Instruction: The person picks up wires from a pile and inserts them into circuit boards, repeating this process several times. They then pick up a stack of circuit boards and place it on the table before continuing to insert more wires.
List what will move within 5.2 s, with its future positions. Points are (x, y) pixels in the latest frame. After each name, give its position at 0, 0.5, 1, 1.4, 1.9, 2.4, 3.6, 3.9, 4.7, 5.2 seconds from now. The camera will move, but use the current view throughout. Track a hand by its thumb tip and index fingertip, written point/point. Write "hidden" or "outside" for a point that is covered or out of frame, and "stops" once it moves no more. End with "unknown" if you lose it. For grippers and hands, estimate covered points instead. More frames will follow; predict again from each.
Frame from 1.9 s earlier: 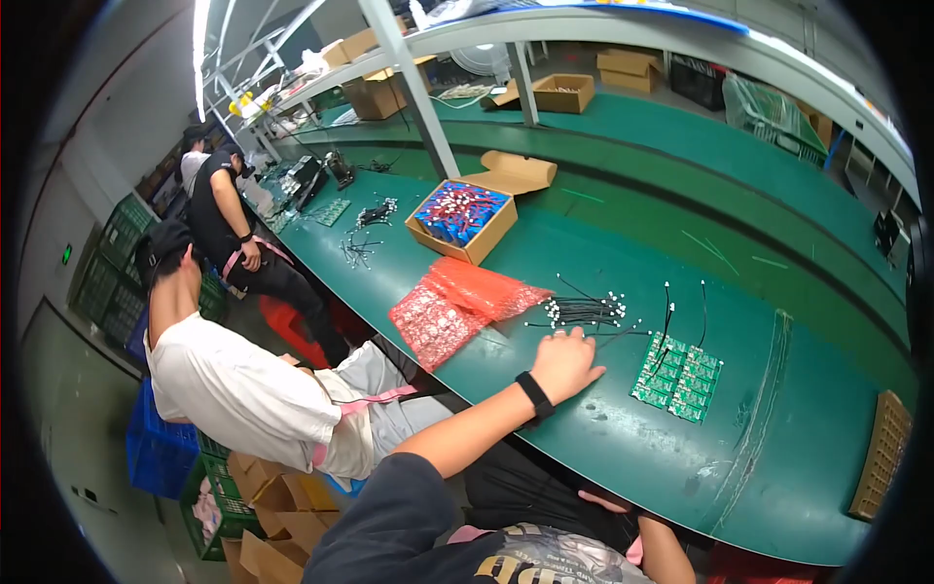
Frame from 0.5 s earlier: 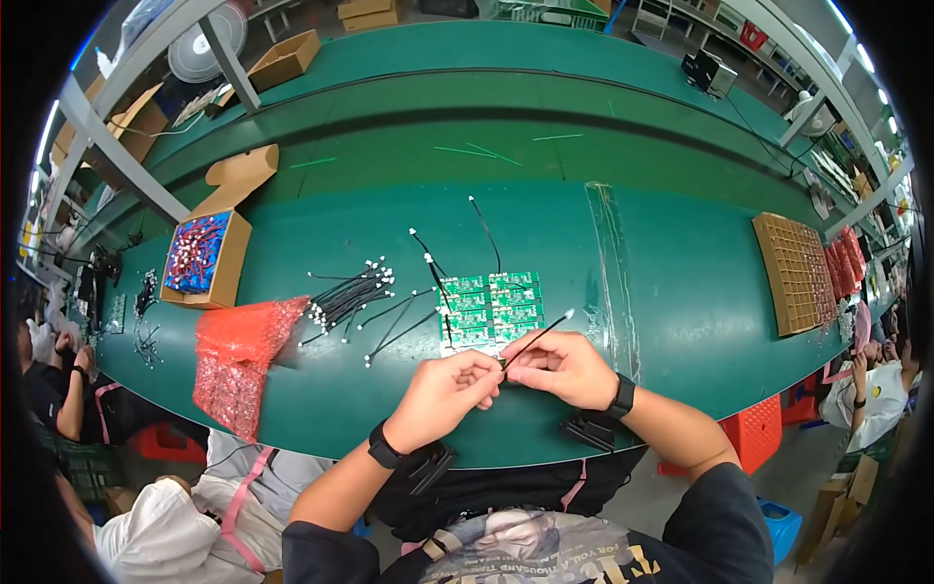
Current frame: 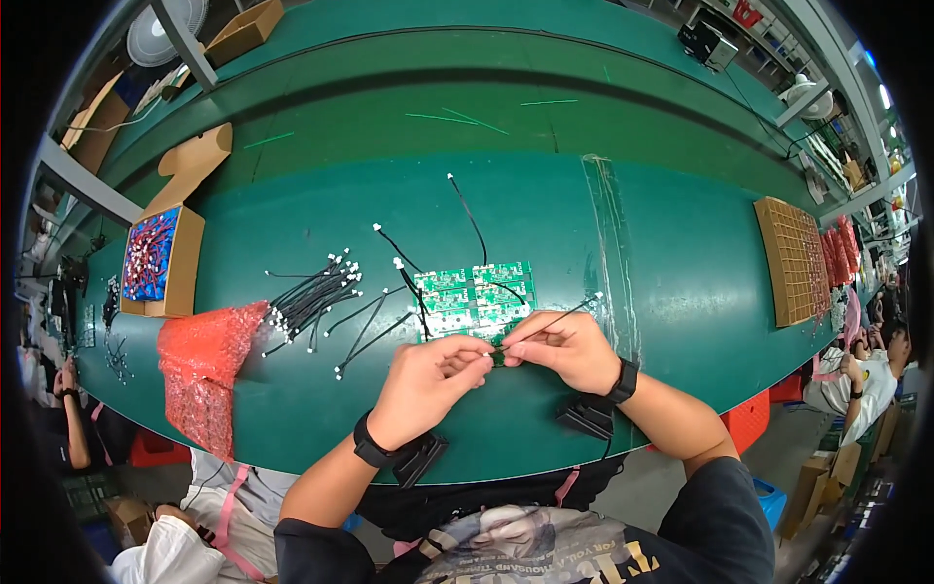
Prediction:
green circuit board panel: (476, 305) (476, 305) (476, 305) (476, 305) (476, 305) (476, 305) (476, 305) (476, 305) (478, 318) (478, 336)
black wire with white connectors: (544, 326) (558, 346) (547, 289) (520, 286) (516, 285) (520, 284) (517, 304) (506, 301) (519, 322) (527, 335)
left hand: (484, 363)/(486, 352) (489, 364)/(495, 366) (499, 391)/(502, 376) (507, 411)/(515, 364) unknown
right hand: (513, 351)/(503, 342) (507, 364)/(500, 352) (512, 298)/(510, 288) (507, 306)/(501, 299) (509, 306)/(502, 301) (510, 304)/(506, 297) (511, 303)/(506, 300) (509, 303)/(510, 299) (502, 312)/(486, 243) (502, 333)/(481, 274)

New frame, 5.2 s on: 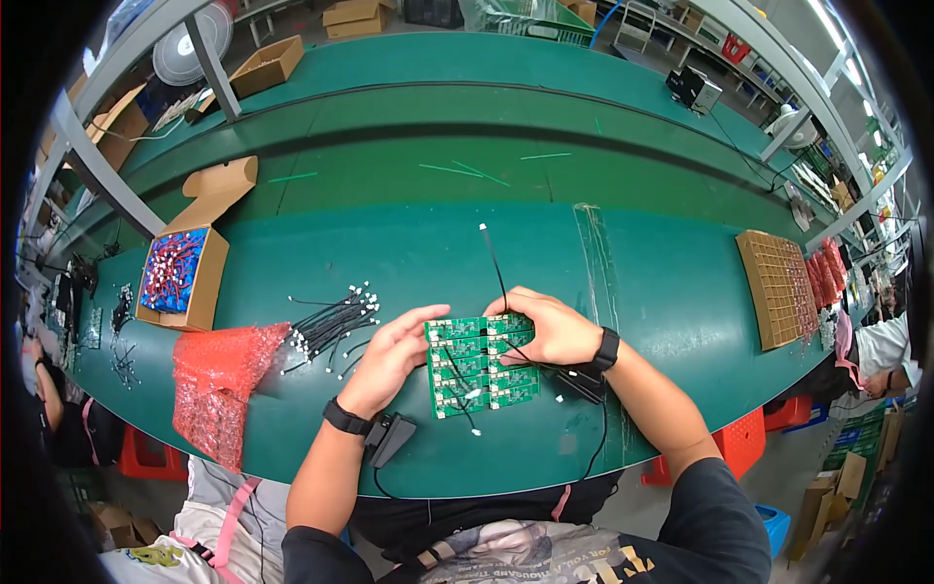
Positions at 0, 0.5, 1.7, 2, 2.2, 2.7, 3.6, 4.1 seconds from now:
green circuit board panel: (482, 364) (479, 361) (468, 351) stops
black wire with white connectors: (525, 359) (515, 349) (504, 353) (510, 349) (495, 374) (501, 369) stops
left hand: (430, 350)/(442, 302) (442, 350)/(452, 316) (433, 337)/(439, 304) (430, 338)/(428, 307) (398, 332)/(399, 310) (428, 370)/(443, 356) (450, 374)/(464, 347) (448, 374)/(465, 346)
right hand: (503, 362)/(485, 310) (504, 356)/(494, 310) (500, 344)/(495, 335) (508, 347)/(499, 335) (507, 351)/(491, 340) (513, 360)/(490, 343) stops

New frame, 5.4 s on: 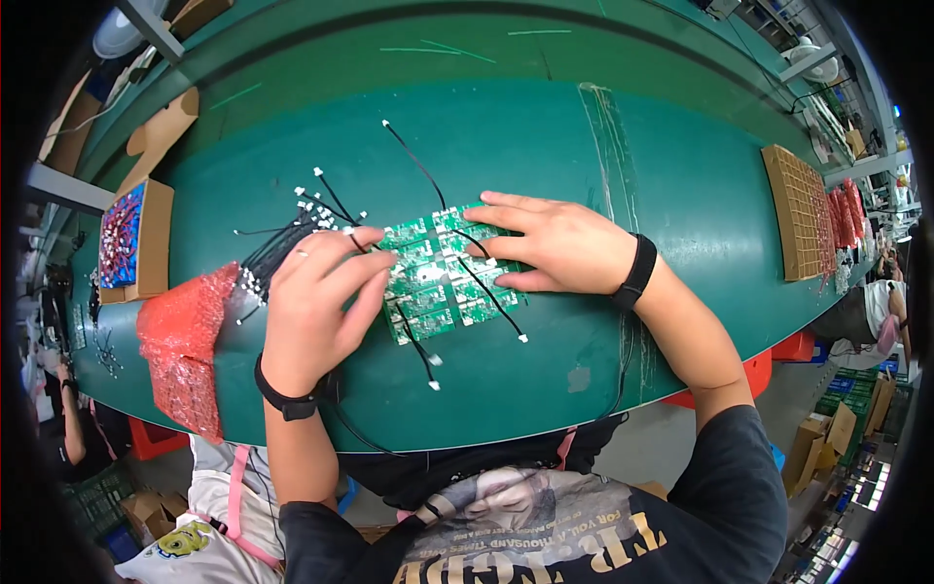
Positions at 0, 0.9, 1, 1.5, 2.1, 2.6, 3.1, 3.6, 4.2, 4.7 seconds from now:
left hand: (379, 283)/(390, 261) (390, 291)/(390, 274) (389, 289)/(389, 273) (348, 267)/(345, 255) (364, 241)/(360, 223) (388, 332)/(383, 288) (379, 284)/(376, 263) (388, 293)/(388, 281) (418, 282)/(414, 281) (421, 280)/(418, 279)
right hand: (503, 278)/(479, 253) (502, 278)/(479, 243) (502, 278)/(480, 243) (499, 280)/(479, 243) (499, 280)/(476, 243) (500, 281)/(477, 244) (498, 279)/(479, 240) (496, 267)/(479, 221) (532, 250)/(499, 195) (531, 254)/(506, 196)

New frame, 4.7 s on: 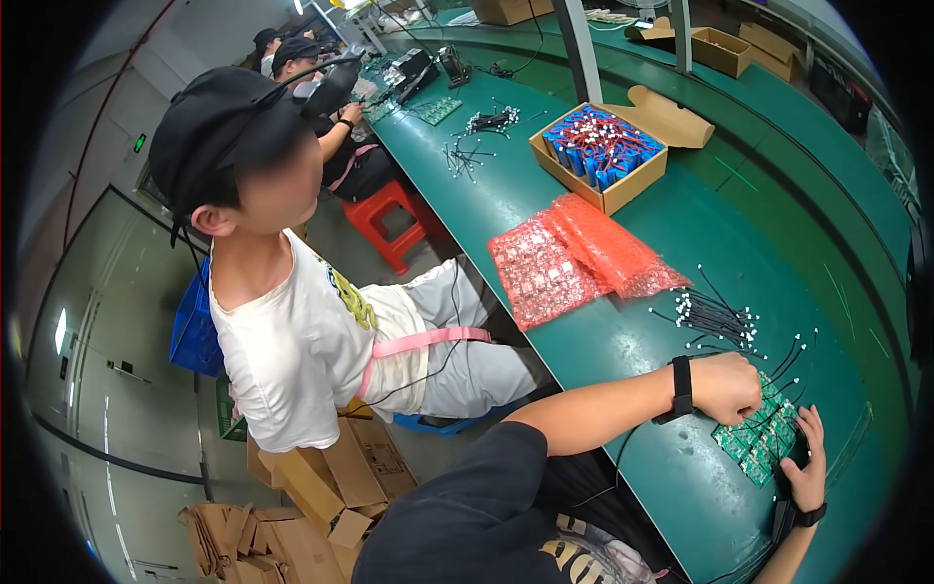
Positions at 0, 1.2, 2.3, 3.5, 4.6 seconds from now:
left hand: (734, 415)/(733, 412) (749, 420)/(738, 411) (755, 418)/(744, 409) (780, 388)/(770, 380) (765, 376)/(776, 366)
right hand: (779, 463)/(795, 420) (774, 474)/(792, 424) (776, 474)/(792, 423) (775, 472)/(793, 423) (760, 473)/(780, 423)

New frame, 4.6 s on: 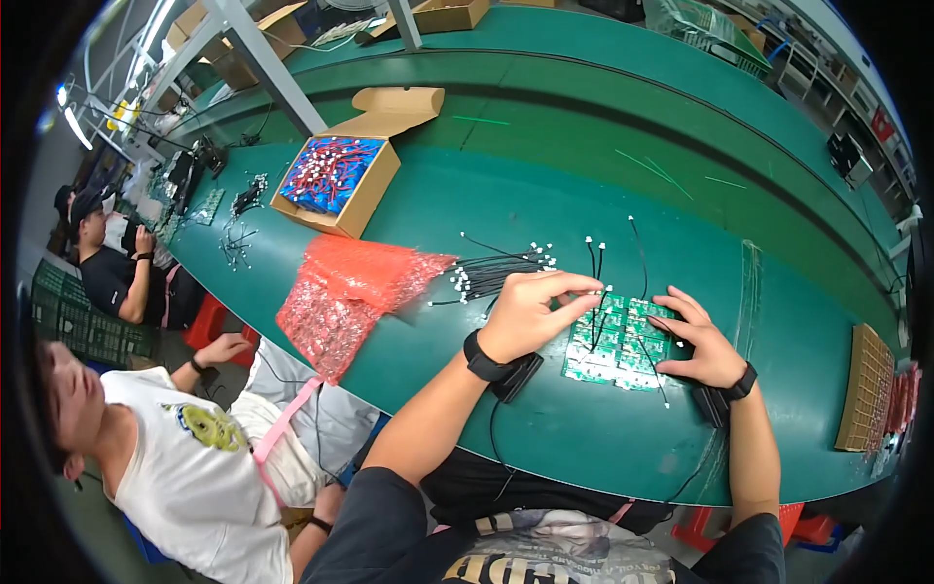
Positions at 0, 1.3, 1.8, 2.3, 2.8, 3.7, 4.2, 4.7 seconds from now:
black wire with white connectors: hidden hidden hidden (543, 348) (611, 384) (611, 382) (630, 371) (649, 329)
left hand: (594, 300)/(600, 285) (537, 288)/(528, 278) (529, 292)/(527, 284) (557, 313)/(548, 300) (612, 376)/(602, 366) (611, 376)/(596, 368) (617, 367)/(602, 365) (614, 399)/(621, 381)
right hand: (663, 375)/(654, 322) (656, 375)/(648, 321) (650, 371)/(642, 320) (673, 344)/(668, 310) (616, 445)/(613, 424) (615, 438)/(602, 424) (629, 406)/(628, 394) (639, 359)/(641, 350)

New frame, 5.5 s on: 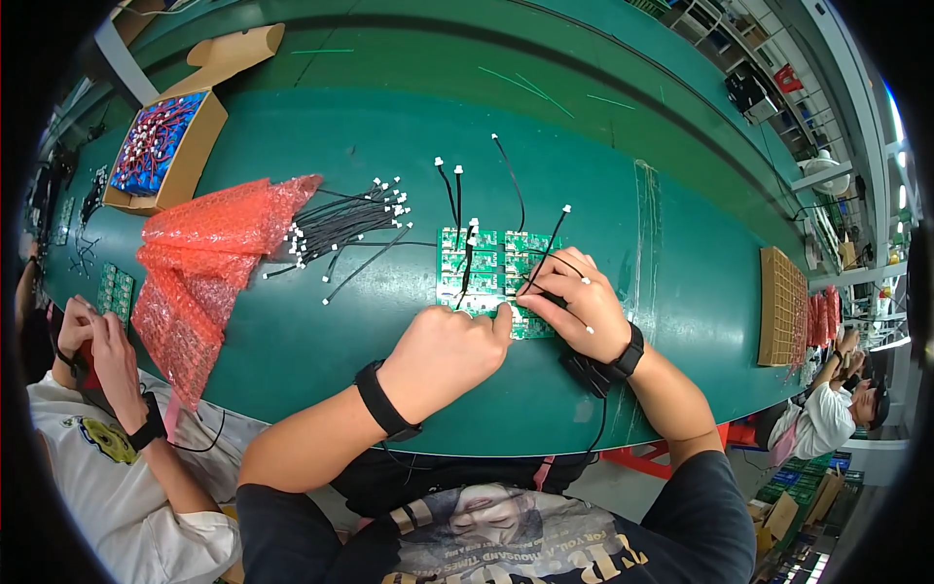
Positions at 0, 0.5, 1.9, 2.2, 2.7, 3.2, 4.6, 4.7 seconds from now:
black wire with white connectors: (547, 253) (550, 255) (529, 253) (523, 255) (517, 252) (517, 255) (520, 247) (520, 247)
left hand: (497, 342)/(495, 309) (483, 339)/(492, 312) (501, 341)/(495, 312) (501, 338)/(505, 301) (498, 339)/(503, 304) (495, 342)/(498, 308) (393, 241)/(378, 242) (390, 236)/(380, 236)
right hand: (526, 302)/(533, 296) (533, 304)/(534, 298) (528, 304)/(532, 295) (539, 313)/(533, 299) (537, 316)/(524, 303) (533, 317)/(527, 304) stops

